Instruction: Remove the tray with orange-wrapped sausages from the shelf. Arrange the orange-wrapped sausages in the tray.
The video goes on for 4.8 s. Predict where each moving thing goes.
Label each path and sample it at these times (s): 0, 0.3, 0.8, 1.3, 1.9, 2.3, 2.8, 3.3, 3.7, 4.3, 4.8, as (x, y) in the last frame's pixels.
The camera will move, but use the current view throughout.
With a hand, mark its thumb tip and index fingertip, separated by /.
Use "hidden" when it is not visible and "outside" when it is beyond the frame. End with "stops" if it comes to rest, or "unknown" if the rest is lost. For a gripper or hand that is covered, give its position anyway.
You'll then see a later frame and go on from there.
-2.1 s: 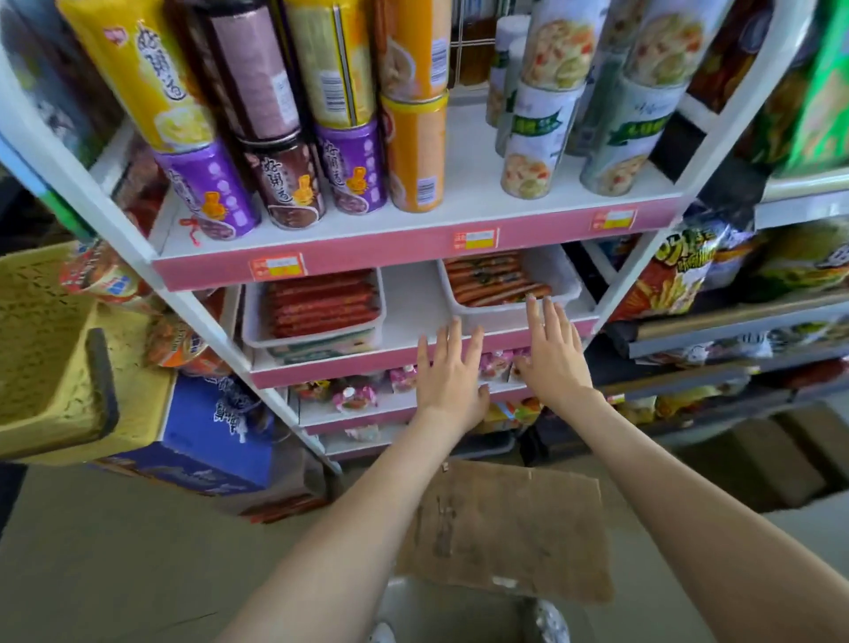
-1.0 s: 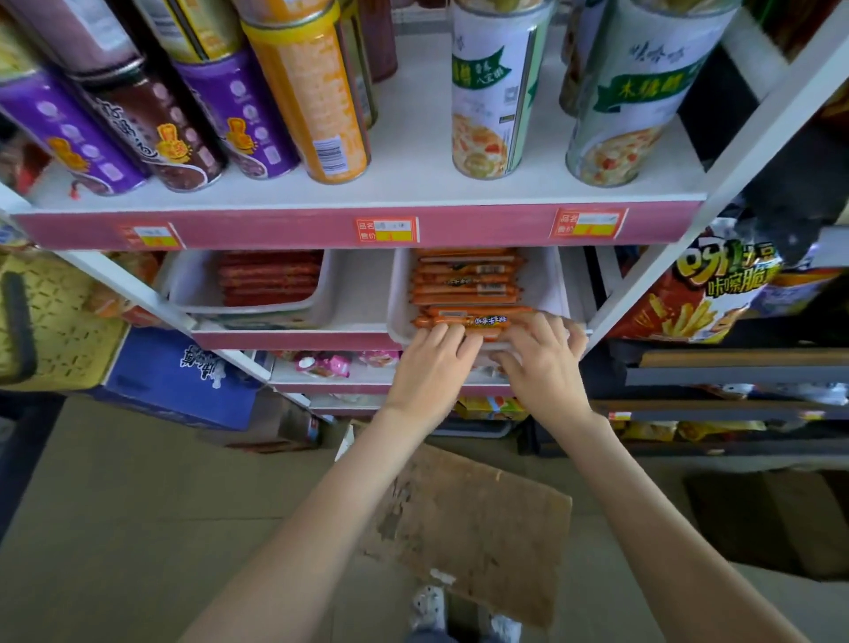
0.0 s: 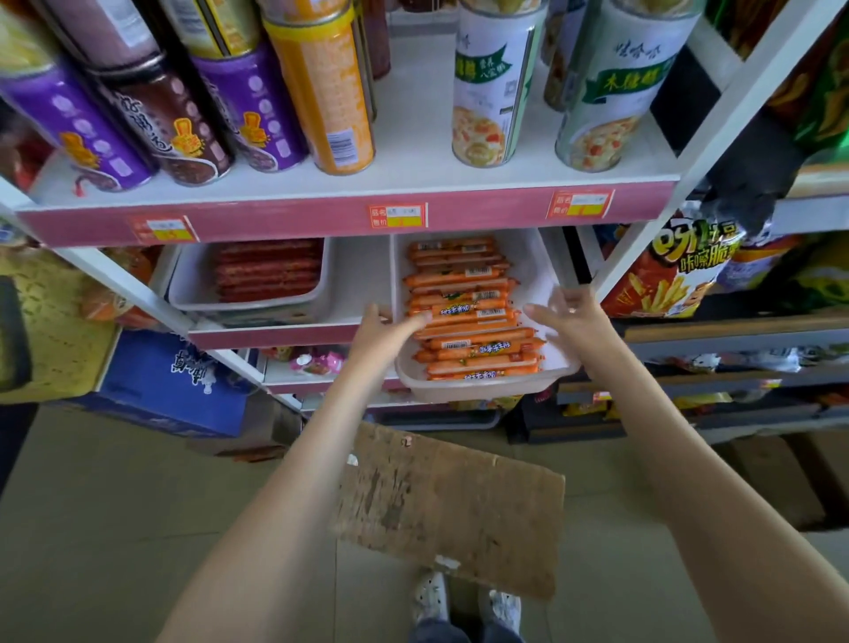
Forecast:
white plastic tray of orange sausages: (478, 310) (478, 315) (463, 416) (448, 495) (454, 504) stops
orange-wrapped sausage: hidden hidden hidden hidden hidden hidden hidden (451, 487) (452, 477) (438, 481) (452, 467)
left hand: (437, 309)/(399, 310) (454, 330)/(421, 292) (435, 452)/(394, 396) (424, 532)/(394, 487) (437, 532)/(413, 498) (435, 526)/(412, 482) (437, 500)/(439, 474) (432, 509)/(436, 494) (438, 477)/(433, 477) (442, 467)/(443, 466) (460, 470)/(457, 455)
right hand: (520, 304)/(551, 289) (504, 314)/(530, 269) (512, 433)/(528, 381) (480, 536)/(497, 483) (475, 531)/(500, 488) (487, 515)/(515, 485) (482, 500)/(481, 474) (470, 502)/(465, 492) (488, 462)/(479, 468) (462, 466)/(456, 457) (462, 454)/(457, 457)

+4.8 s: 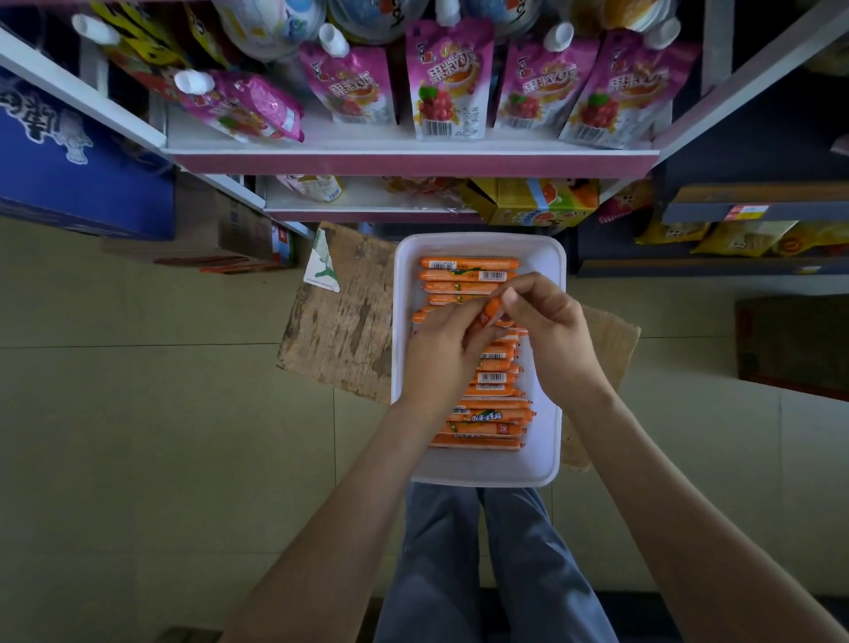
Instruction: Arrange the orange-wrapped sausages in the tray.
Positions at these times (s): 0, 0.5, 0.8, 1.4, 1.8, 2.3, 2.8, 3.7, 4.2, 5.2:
orange-wrapped sausage: (486, 316) (486, 329) (542, 331) (518, 325) (549, 344) stops
orange-wrapped sausage: hidden hidden hidden hidden (484, 328) (481, 325) (526, 333) (481, 324) (512, 321) (545, 351)
left hand: (496, 320)/(493, 294) (442, 294)/(467, 290) (501, 323)/(500, 287) (513, 358)/(511, 347) (449, 334)/(457, 309) (443, 334)/(458, 312) (521, 347)/(535, 297) (483, 328)/(464, 269) (487, 307)/(516, 318) (542, 340)/(557, 311)
right hand: (504, 294)/(496, 300) (478, 352)/(470, 307) (533, 308)/(526, 299) (512, 322)/(533, 275) (517, 348)/(520, 307) (512, 319)/(507, 297) (558, 284)/(545, 294) (522, 351)/(476, 328) (479, 359)/(483, 338) (531, 298)/(523, 357)

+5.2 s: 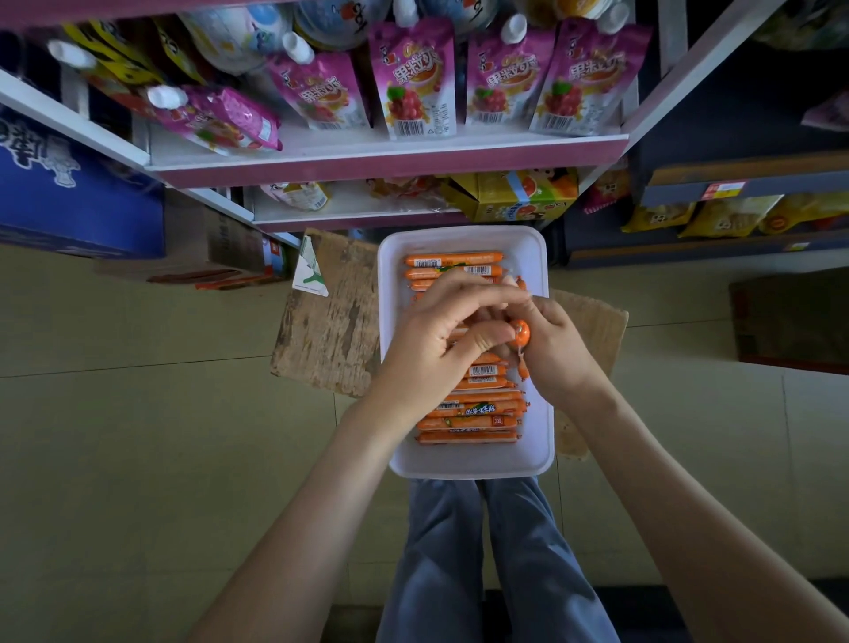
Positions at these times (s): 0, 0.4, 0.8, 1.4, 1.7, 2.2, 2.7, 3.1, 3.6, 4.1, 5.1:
orange-wrapped sausage: (519, 331) (477, 325) (503, 329) (513, 315) (513, 315) hidden hidden hidden hidden hidden hidden
orange-wrapped sausage: hidden hidden hidden (471, 324) (471, 324) (468, 322) (473, 311) (492, 319) (470, 326) (516, 315) (474, 331)
left hand: (513, 320)/(526, 291) (456, 271)/(461, 249) (473, 298)/(475, 259) (436, 340)/(447, 314) (438, 356)/(443, 328) (438, 333)/(442, 320) (456, 317)/(455, 296) (483, 321)/(493, 303) (455, 287)/(443, 272) (465, 299)/(480, 273) (442, 353)/(444, 325)
right hand: (504, 282)/(498, 339) (473, 336)/(458, 301) (508, 322)/(484, 310) (498, 328)/(492, 309) (502, 352)/(503, 303) (502, 337)/(494, 319) (498, 308)/(491, 292) (508, 315)/(508, 307) (481, 368)/(480, 308) (500, 319)/(493, 316) (492, 340)/(494, 313)

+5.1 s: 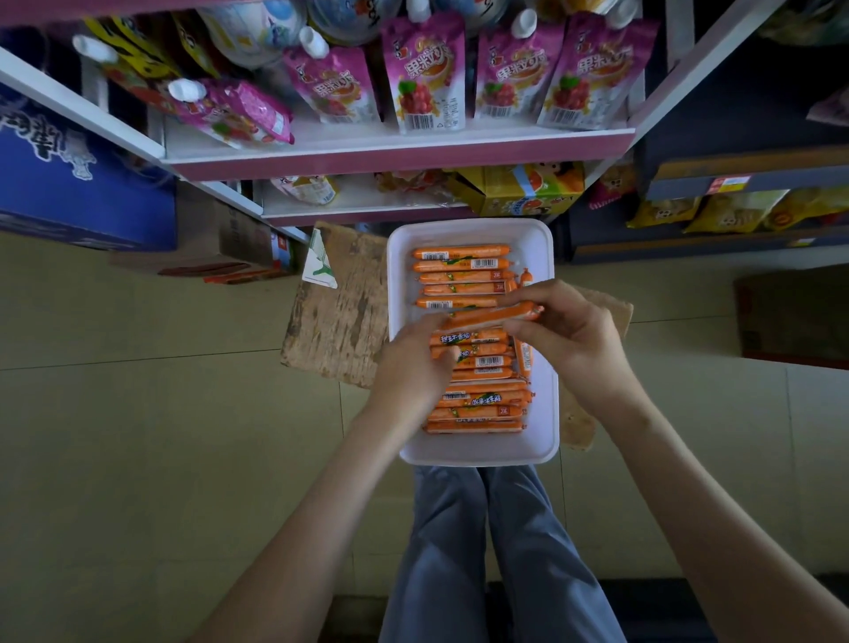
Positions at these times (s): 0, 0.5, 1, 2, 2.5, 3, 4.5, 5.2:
orange-wrapped sausage: (483, 318) (501, 322) (532, 310) (511, 322) (516, 314) (519, 304) hidden hidden
left hand: (451, 341)/(453, 314) (497, 329)/(502, 292) (517, 328)/(528, 276) (495, 313)/(497, 294) (509, 331)/(513, 314) (472, 340)/(480, 315) (484, 328)/(493, 292) (492, 303)/(472, 270)
right hand: (501, 325)/(504, 299) (509, 318)/(504, 300) (541, 307)/(539, 282) (510, 328)/(494, 314) (513, 318)/(521, 266) (513, 311)/(527, 276) (507, 312)/(509, 297) (529, 322)/(498, 319)

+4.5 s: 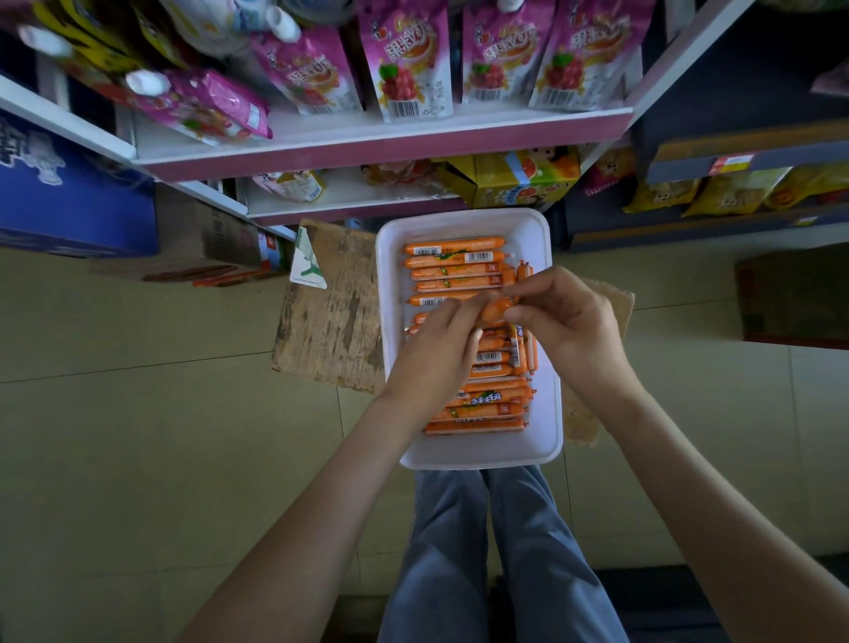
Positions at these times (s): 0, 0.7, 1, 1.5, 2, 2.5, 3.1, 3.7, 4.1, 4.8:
orange-wrapped sausage: (491, 313) (485, 317) (478, 319) (491, 318) (504, 289) (500, 316) (497, 314) (465, 309) (489, 314) (513, 297)
left hand: (480, 326)/(488, 288) (487, 300)/(465, 265) (466, 296)/(456, 278) (462, 312)/(474, 323) (442, 308)/(450, 300) (451, 343)/(458, 329) (494, 316)/(492, 296) (456, 288)/(474, 289) (477, 323)/(489, 289) (442, 333)/(446, 294)
right hand: (503, 309)/(505, 294) (528, 319)/(494, 317) (521, 343)/(496, 306) (499, 313)/(486, 314) (580, 256)/(562, 270) (559, 273)/(541, 272) (513, 293)/(520, 291) (486, 342)/(469, 293) (478, 320)/(472, 303) (514, 325)/(503, 266)

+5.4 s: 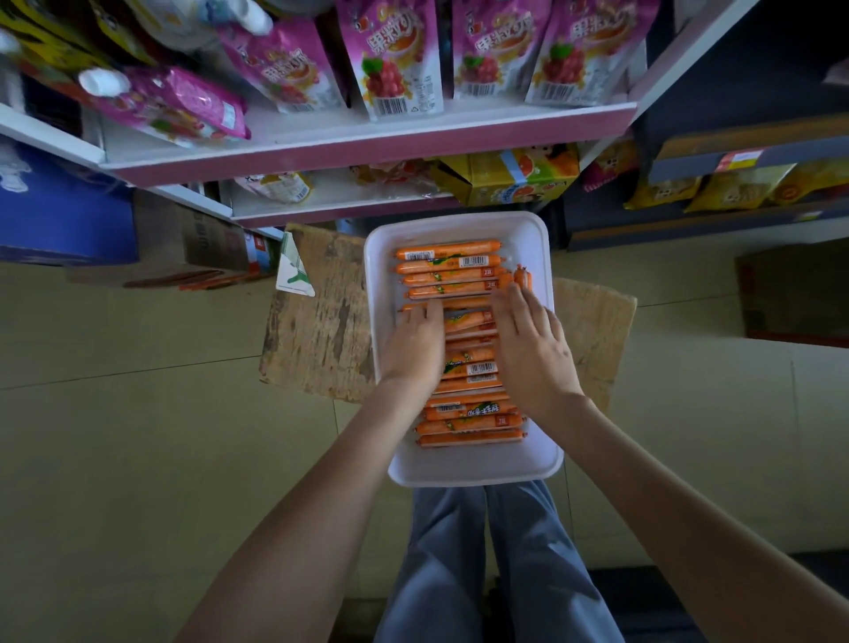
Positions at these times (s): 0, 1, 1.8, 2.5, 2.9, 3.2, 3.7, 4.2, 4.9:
orange-wrapped sausage: (466, 321) hidden hidden hidden hidden (678, 255) (511, 317) hidden hidden
orange-wrapped sausage: hidden hidden hidden hidden hidden hidden (450, 348) (450, 348) (431, 357)

